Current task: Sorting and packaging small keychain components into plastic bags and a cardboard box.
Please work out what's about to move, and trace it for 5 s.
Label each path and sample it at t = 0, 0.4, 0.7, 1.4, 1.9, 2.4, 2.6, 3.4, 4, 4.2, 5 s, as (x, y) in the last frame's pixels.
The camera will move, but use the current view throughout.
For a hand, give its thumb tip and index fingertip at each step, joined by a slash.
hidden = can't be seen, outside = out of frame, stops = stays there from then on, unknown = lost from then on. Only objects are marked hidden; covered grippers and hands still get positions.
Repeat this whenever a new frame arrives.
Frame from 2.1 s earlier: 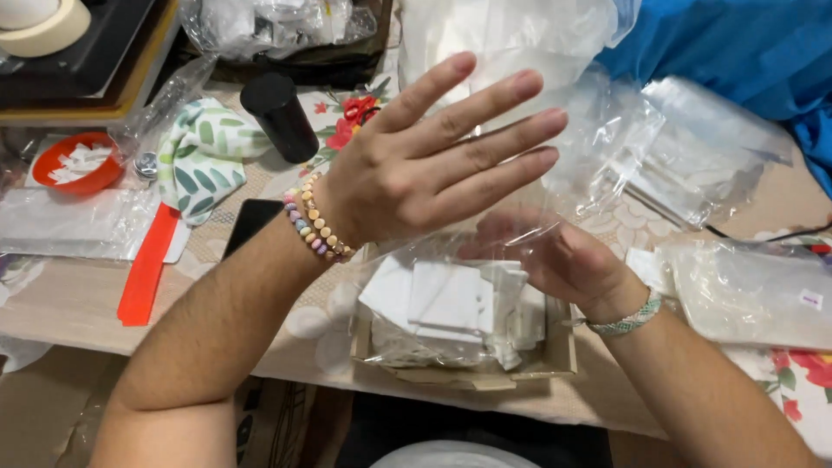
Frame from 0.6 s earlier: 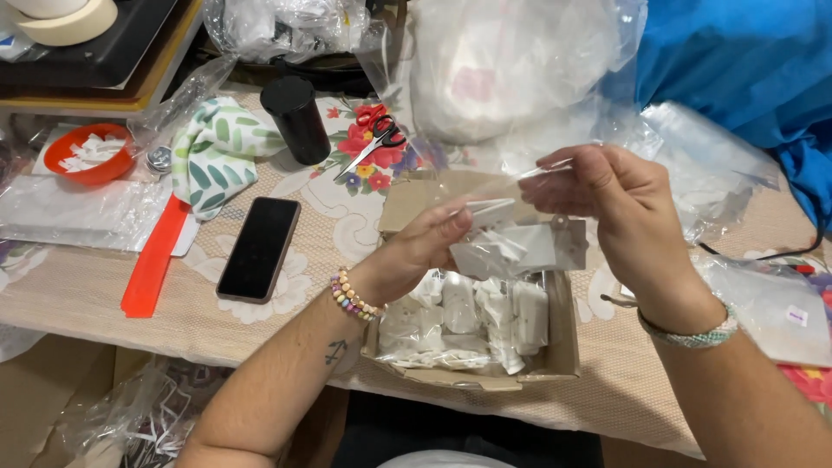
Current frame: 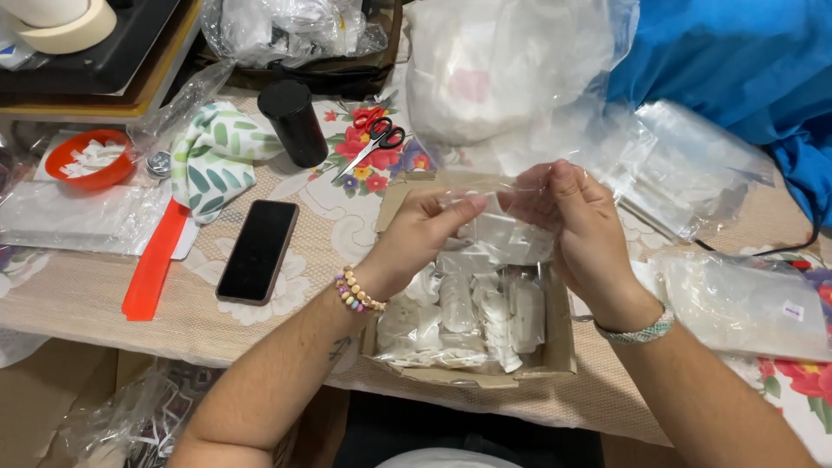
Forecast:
clear bag of flat white pieces: (501, 234) (472, 227) (489, 237) (493, 220) (510, 185) (528, 198) (530, 225) (495, 270) (502, 261) (506, 249) (537, 276)
left hand: (481, 199)/(489, 211) (459, 165)/(477, 174) (440, 172)/(440, 165) (427, 151)/(446, 139) (451, 113)/(463, 105) (441, 238)/(500, 162) (486, 308)/(532, 217) (479, 249)/(497, 244) (460, 227)/(488, 219) (455, 226)/(474, 224) (472, 286)/(475, 246)
right hand: (560, 165)/(527, 182) (530, 177)/(512, 184) (540, 180)/(523, 190) (549, 149)/(555, 146) (593, 114)/(594, 115) (598, 67)/(607, 68) (631, 30)/(634, 37) (533, 254)/(519, 239) (568, 239)/(545, 229) (570, 238)/(563, 233) (536, 316)/(549, 251)

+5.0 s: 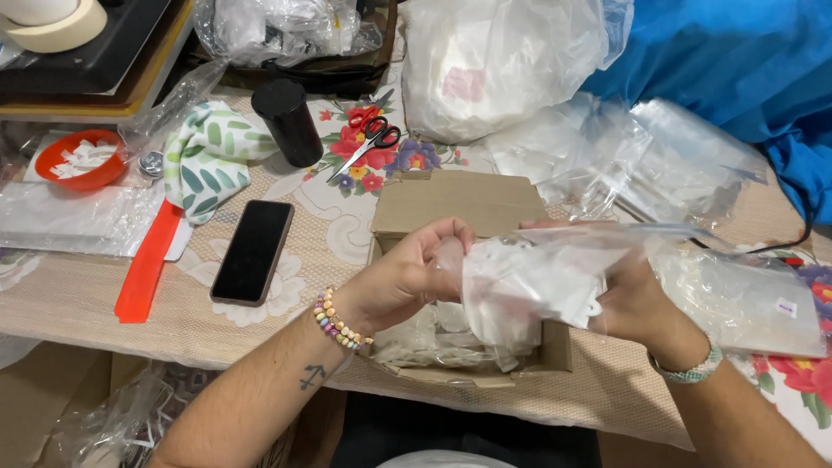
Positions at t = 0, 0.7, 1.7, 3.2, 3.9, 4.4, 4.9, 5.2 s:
clear bag of flat white pieces: (536, 276) (527, 268) (514, 267) (476, 339) (468, 336) (468, 336) hidden hidden
cardboard box labeled Llaveros: (465, 312) (465, 312) (465, 312) (465, 312) (465, 312) (463, 298) (463, 308) (448, 306)
left hand: (471, 286)/(473, 246) (494, 294)/(470, 270) (478, 281)/(483, 249) (430, 324)/(445, 329) (386, 204)/(358, 184) (345, 226)/(376, 209) (339, 278)/(397, 267) (370, 308)/(379, 285)
right hand: (534, 315)/(547, 250) (533, 299)/(552, 257) (523, 316)/(536, 256) (509, 332)/(513, 335) (558, 210)/(573, 201) (597, 233)/(548, 214) (572, 292)/(541, 289) (573, 265)/(563, 238)

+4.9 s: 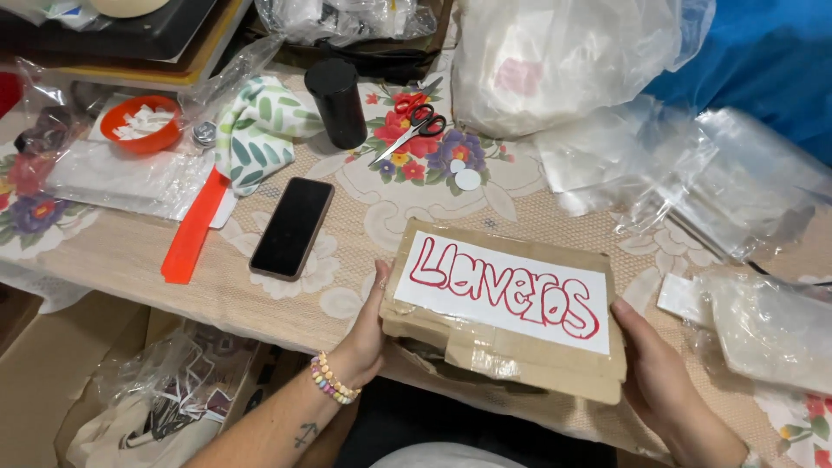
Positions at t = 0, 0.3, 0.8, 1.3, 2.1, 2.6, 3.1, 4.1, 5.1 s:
cardboard box labeled Llaveros: (504, 309) (495, 304) (229, 211) (193, 195) (199, 192) (199, 192) (199, 192) (180, 193) (186, 184)
black cylindrical container: (338, 108) (338, 108) (338, 108) (338, 108) (346, 112) (485, 277) (464, 272) stops
round black lid: (330, 77) (330, 77) (330, 77) (330, 77) (337, 91) (470, 258) (473, 255) (456, 251) (456, 251)
left hand: (378, 265)/(433, 259) (406, 298)/(414, 276) (170, 267)/(181, 245) (147, 234)/(136, 240) (368, 110)/(340, 71) (499, 284)/(494, 225) (493, 296)/(490, 215) (214, 211)/(214, 179) (183, 197)/(187, 156)
right hand: (615, 304)/(579, 297) (623, 277)/(612, 247) (571, 260)/(555, 227) (555, 261)/(540, 254) (495, 280)/(498, 250) (510, 319)/(494, 228) (458, 194)/(467, 169) (439, 164)/(436, 147) (248, 128)/(236, 125)

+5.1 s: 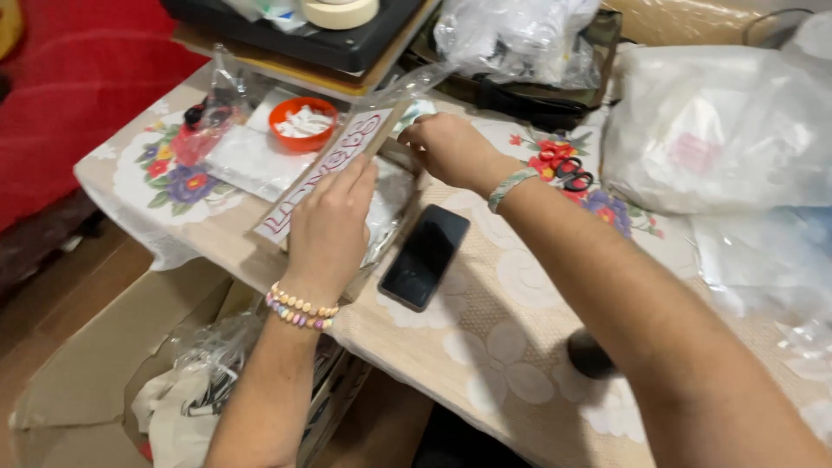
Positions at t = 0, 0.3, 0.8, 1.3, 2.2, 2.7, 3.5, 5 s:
cardboard box labeled Llaveros: (345, 189) (347, 206) stops
black cylindrical container: (591, 354) (591, 354) (625, 354) (653, 356) (661, 345) (659, 363) (674, 354) (692, 353)
round black lid: (644, 333) (644, 333) (672, 350) (695, 358) (586, 240) (570, 250) stops
small clear bag of discs and gold parts: hidden hidden hidden hidden (684, 348) (690, 371) (647, 307) (671, 307)
left hand: (358, 206)/(375, 169) (477, 255)/(477, 205) (698, 399)/(732, 350) (710, 372)/(731, 324) (617, 251)/(593, 216) (733, 394)/(744, 359) (645, 286)/(650, 287) (674, 295)/(685, 293)
right hand: (418, 149)/(406, 143) (622, 259)/(615, 215) (617, 387)/(630, 332) (650, 388)/(693, 329) (656, 365)/(717, 322) (654, 372)/(718, 334) (658, 369)/(721, 323) (677, 361)/(754, 327)

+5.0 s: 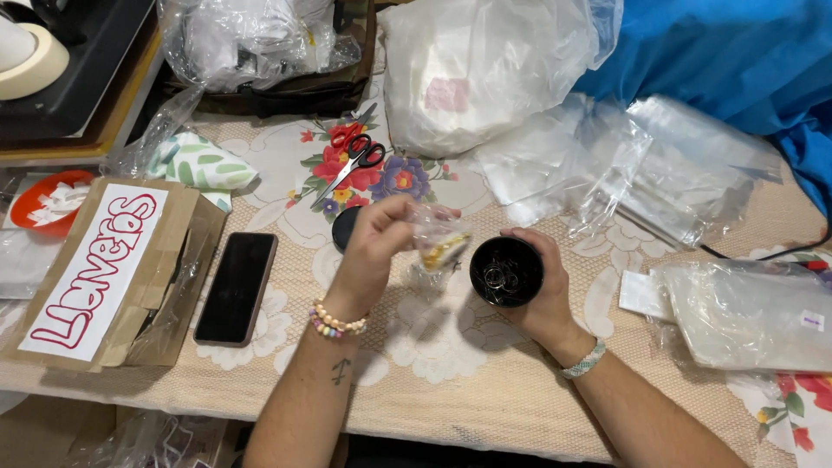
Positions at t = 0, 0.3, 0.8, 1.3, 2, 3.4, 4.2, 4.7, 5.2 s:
black cylindrical container: (506, 273) (510, 280) (509, 284) (519, 275) (530, 236) (533, 234) (530, 255) (494, 188) (461, 156)
left hand: (426, 238)/(438, 231) (405, 226)/(414, 221) (397, 221)/(405, 221) (393, 210)/(378, 198) (213, 298)/(207, 282) (127, 210)/(129, 217) (464, 281)/(470, 249) (352, 203)/(356, 186) (399, 245)/(423, 201)
right hand: (481, 289)/(517, 235) (479, 293)/(516, 238) (477, 295)/(517, 244) (483, 288)/(532, 237) (491, 254)/(544, 212) (496, 254)/(551, 206) (492, 269)/(549, 216) (457, 231)/(506, 167) (445, 188)/(510, 130)

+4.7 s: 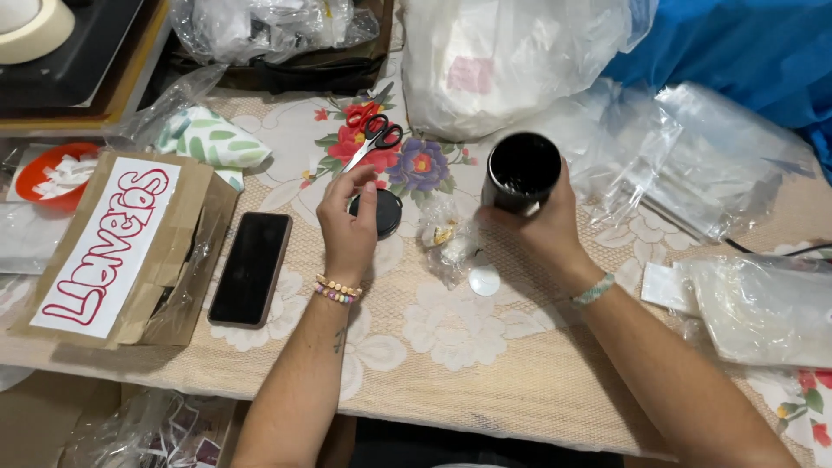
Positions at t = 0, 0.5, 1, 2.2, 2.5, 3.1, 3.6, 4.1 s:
black cylindrical container: (521, 174) (487, 140) stops
small clear bag of discs and gold parts: (446, 242) (446, 242) (428, 222) (478, 247) (470, 239) (470, 234) (479, 244) (479, 240)
left hand: (372, 185)/(376, 167) (418, 230)/(446, 185) (418, 197)/(411, 202) (463, 239)/(469, 239) (462, 244)/(467, 222) (463, 248)/(471, 219) (468, 265)/(480, 220) (459, 239)/(461, 232)
right hand: (478, 217)/(533, 152) (468, 172)/(538, 114) (478, 245)/(478, 191) (484, 242)/(479, 244) (469, 258)/(458, 259) (477, 244)/(475, 221) (471, 252)/(477, 227) (473, 248)/(474, 236)

